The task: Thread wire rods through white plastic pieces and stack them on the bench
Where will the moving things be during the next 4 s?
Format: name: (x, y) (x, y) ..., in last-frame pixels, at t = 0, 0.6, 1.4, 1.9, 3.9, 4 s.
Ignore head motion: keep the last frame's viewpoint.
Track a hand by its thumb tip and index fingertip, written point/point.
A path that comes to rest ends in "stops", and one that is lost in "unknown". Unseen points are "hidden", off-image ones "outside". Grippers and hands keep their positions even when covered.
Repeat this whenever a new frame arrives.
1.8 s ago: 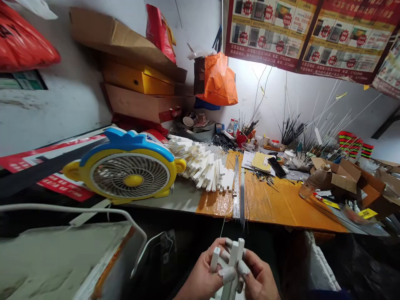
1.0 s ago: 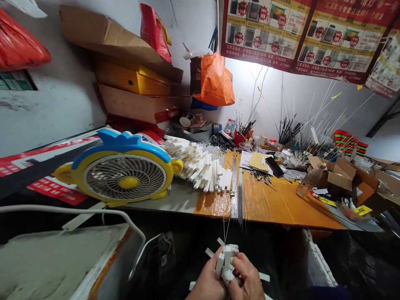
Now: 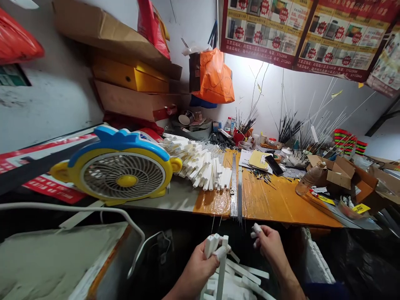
bunch of white plastic pieces with wires: (217, 248) (221, 256) (215, 264) (218, 268) hidden hidden
thin wire rod: hidden (246, 220) (296, 228) (292, 237) hidden hidden
left hand: (231, 252)/(223, 254) (233, 257)/(229, 259) (230, 264)/(227, 270) (234, 271)/(229, 277) (229, 132)/(225, 122) unknown
right hand: (245, 229)/(247, 241) (243, 232)/(247, 236) (246, 251)/(244, 256) (242, 263)/(239, 266) unknown

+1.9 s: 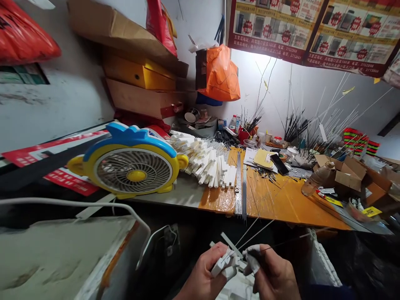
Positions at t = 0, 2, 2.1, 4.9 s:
left hand: (239, 267)/(234, 273) (235, 129)/(231, 120) unknown

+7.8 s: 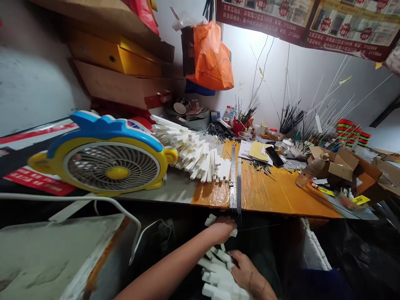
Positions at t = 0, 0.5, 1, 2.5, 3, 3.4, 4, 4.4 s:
bunch of white plastic pieces: (220, 225) (220, 222) hidden (217, 256) (221, 271) (221, 272) (223, 273) (227, 269)
white plastic piece: (232, 232) (233, 233) hidden (215, 233) stops
thin wire rod: (273, 238) (264, 234) hidden (258, 245) stops
thin wire rod: hidden hidden hidden hidden hidden hidden (299, 226) (296, 251)
right hand: (229, 264)/(222, 254) (226, 270)/(219, 266) (235, 275)/(225, 261) unknown

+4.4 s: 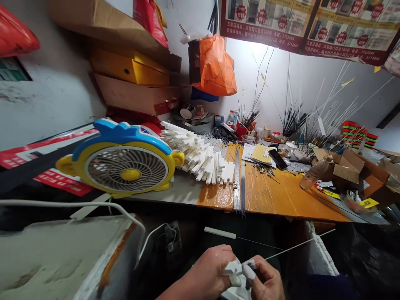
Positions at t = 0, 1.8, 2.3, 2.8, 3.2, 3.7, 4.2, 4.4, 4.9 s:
bunch of white plastic pieces: (231, 268) (229, 257) (230, 268) (233, 270) (227, 266) (228, 266) (226, 245) (222, 233) (223, 237)
white plastic piece: (239, 268) (215, 242) stops
thin wire rod: (296, 246) (257, 247) (257, 247) (257, 247) (257, 247) (257, 247) hidden hidden hidden
thin wire rod: hidden hidden hidden hidden (326, 226) (302, 240) (267, 233) hidden hidden
left hand: (229, 277)/(227, 282) (246, 266)/(239, 263) (248, 270)/(235, 278) (252, 279)/(241, 284) (233, 272)/(233, 277) (231, 268)/(229, 273) (223, 249)/(230, 251) (222, 235)/(229, 237) (222, 237)/(228, 237)

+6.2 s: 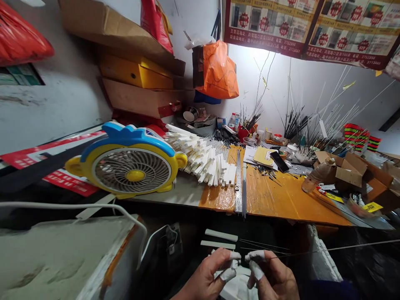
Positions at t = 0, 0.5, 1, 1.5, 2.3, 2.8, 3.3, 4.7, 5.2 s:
white plastic piece: (231, 265) (237, 263) (234, 267) (235, 268) (216, 239) stops
thin wire rod: hidden (295, 239) (304, 247) (286, 250) hidden hidden hidden hidden hidden
thin wire rod: hidden hidden hidden hidden (245, 182) (248, 222) (302, 225) hidden hidden
left hand: (237, 269)/(240, 270) (240, 274)/(240, 278) (238, 272)/(232, 281) (238, 277)/(234, 286) (218, 241)/(228, 239) (231, 271)/(238, 273) (237, 276)/(240, 276) (241, 276)/(246, 272) (239, 274)/(244, 270)

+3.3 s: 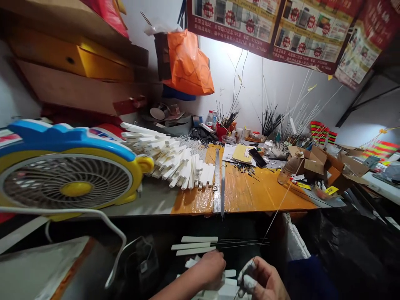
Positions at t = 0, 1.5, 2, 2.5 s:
thin wire rod: (275, 216) hidden hidden (304, 225)

